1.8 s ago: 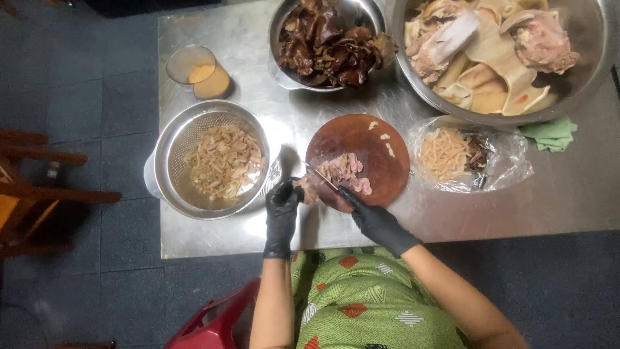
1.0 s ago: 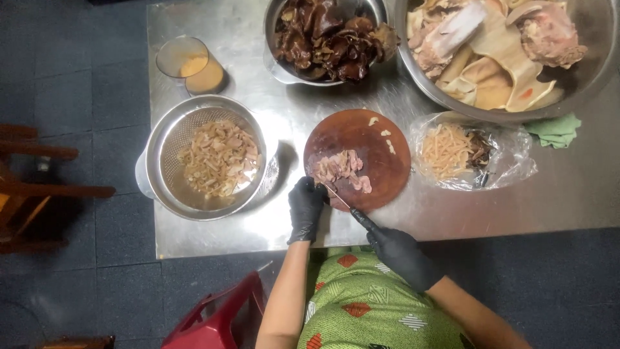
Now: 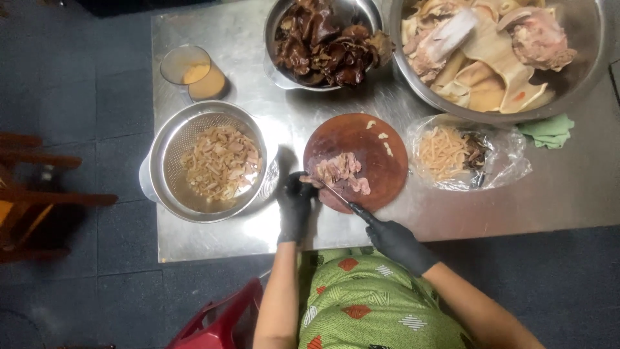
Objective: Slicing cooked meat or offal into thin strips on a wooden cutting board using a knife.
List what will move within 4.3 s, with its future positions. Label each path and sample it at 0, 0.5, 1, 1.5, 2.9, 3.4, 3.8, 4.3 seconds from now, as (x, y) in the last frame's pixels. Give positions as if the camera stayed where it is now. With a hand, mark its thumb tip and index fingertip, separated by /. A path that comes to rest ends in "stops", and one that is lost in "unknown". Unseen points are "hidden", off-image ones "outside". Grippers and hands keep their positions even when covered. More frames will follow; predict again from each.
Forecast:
black-handled kitchen knife: (346, 202) (344, 192) (345, 206) (331, 189) (366, 164) stops
left hand: (312, 186)/(309, 181) (316, 187)/(311, 174) (322, 188)/(315, 183) (326, 188)/(320, 182) (329, 180)/(321, 166) (325, 185)/(324, 171) (323, 181)/(320, 171) (323, 181)/(324, 174)
right hand: (367, 234)/(359, 213) (364, 229)/(363, 216) (366, 239)/(360, 215) (347, 220)/(341, 200) (369, 191)/(372, 176) stops

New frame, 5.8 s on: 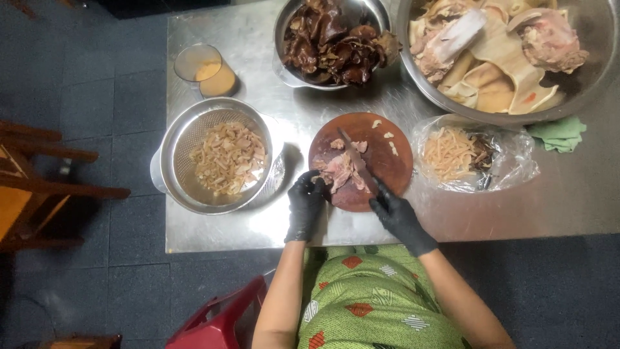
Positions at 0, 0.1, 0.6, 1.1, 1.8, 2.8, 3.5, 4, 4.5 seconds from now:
black-handled kitchen knife: (362, 169) (358, 178) (368, 153) (373, 162) stops
small chunk of cooked meat: (321, 178) (317, 179) (327, 187) (343, 186) (354, 183) (348, 186) (346, 189) (356, 194) (356, 192)
left hand: (326, 179)/(322, 170) (325, 178)/(319, 168) (337, 187)/(329, 176) (345, 184)/(341, 181) (352, 191)/(351, 185) (348, 184)/(342, 184) (348, 193)/(344, 183) (356, 199)/(353, 181) (350, 199)/(350, 189)
right hand: (367, 204)/(372, 185) (364, 207)/(368, 188) (364, 183)/(366, 164) (343, 180)/(341, 165) (353, 177)/(349, 165) (347, 191)/(347, 165) (349, 190)/(340, 178) (355, 194)/(352, 181) (352, 191)/(351, 176)

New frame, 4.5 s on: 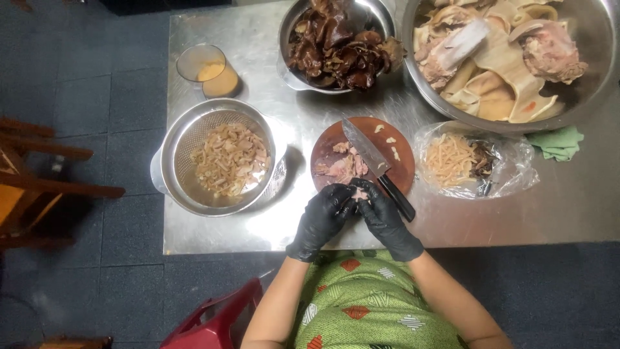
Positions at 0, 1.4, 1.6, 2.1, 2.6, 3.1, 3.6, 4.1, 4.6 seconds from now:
small chunk of cooked meat: (359, 195) (358, 198) (358, 197) (362, 195) (362, 192) (361, 197) (356, 198) (354, 197) (339, 198)
left hand: (354, 201)/(353, 192) (356, 198)/(354, 192) (354, 196)/(353, 191) (351, 200)/(348, 189) (358, 204)/(358, 198) (354, 208)/(355, 196) (350, 193)/(348, 188) (346, 192)/(344, 189) (343, 212)/(338, 208)
right hand: (355, 194)/(354, 179) (355, 200)/(351, 179) (356, 199)/(352, 180) (363, 195)/(361, 185) (359, 193)/(358, 188) (354, 193)/(355, 196) (358, 193)/(358, 188) (341, 204)/(346, 183) (341, 204)/(340, 201)

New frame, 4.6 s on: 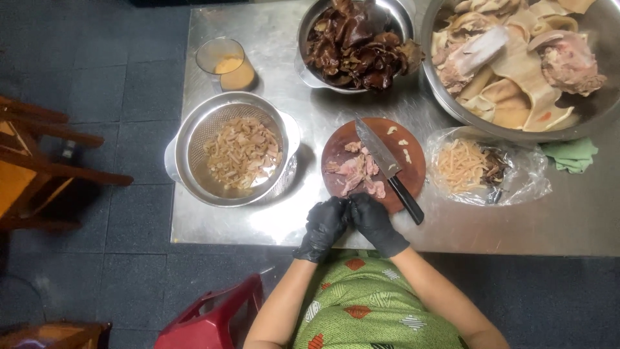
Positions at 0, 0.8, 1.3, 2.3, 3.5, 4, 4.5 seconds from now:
black-handled kitchen knife: (387, 168) (387, 168) (386, 164) (352, 188) (352, 194) (349, 203) (352, 194)
small chunk of cooked meat: (347, 198) (340, 194) stops
left hand: (350, 212)/(346, 208) (347, 203)/(346, 203) (330, 199)/(331, 197) (339, 192)/(338, 194) (336, 195)/(337, 196) (337, 192)/(336, 195) (335, 197)/(332, 191)
right hand: (349, 204)/(348, 201) (350, 203)/(345, 196) (390, 185)/(388, 165) (362, 215)/(366, 197) (357, 219)/(361, 196) (355, 228)/(359, 203) (360, 221)/(363, 198)

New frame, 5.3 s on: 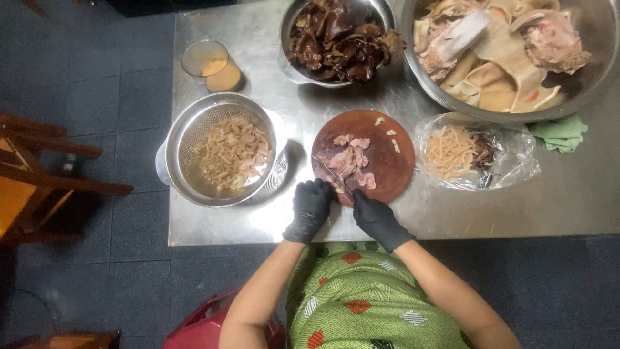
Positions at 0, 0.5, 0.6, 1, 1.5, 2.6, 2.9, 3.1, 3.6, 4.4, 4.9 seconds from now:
left hand: (340, 177)/(333, 185) (337, 180)/(329, 188) (338, 181)/(329, 188) (325, 193)/(324, 191) (330, 195)/(328, 195) (334, 186)/(331, 185) (307, 184)/(307, 188) (322, 189)/(322, 192) (322, 191)/(319, 197) (330, 192)/(324, 191) (326, 195)/(324, 197)
right hand: (351, 210)/(353, 188) (350, 210)/(353, 189) (351, 210)/(353, 190) (353, 206)/(354, 188) (347, 218)/(344, 199) (356, 209)/(353, 199) (357, 207)/(354, 202) (356, 206)/(352, 201) stops

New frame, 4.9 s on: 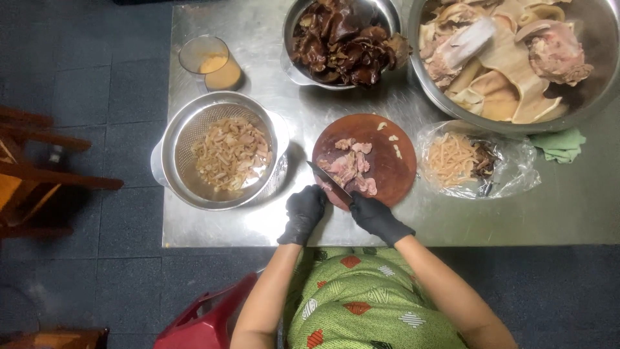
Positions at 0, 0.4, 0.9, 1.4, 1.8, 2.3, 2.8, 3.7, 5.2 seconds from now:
black-handled kitchen knife: (341, 193) (336, 200) (337, 197) (339, 200) (340, 196) (338, 195) (339, 194) (344, 188) (384, 185)
left hand: (325, 197)/(323, 199) (323, 197)/(325, 196) (326, 198)/(328, 200) (329, 198)/(325, 202) (323, 202)/(324, 200) (327, 199)/(326, 201) (325, 201)/(324, 204) (326, 196)/(331, 185) (388, 181)/(380, 157)
right hand: (348, 210)/(349, 200) (344, 215)/(345, 198) (346, 215)/(345, 197) (348, 218)/(350, 201) (347, 218)/(346, 207) (346, 211)/(346, 202) (347, 214)/(349, 210) (351, 203)/(349, 201) (378, 199)/(381, 209)

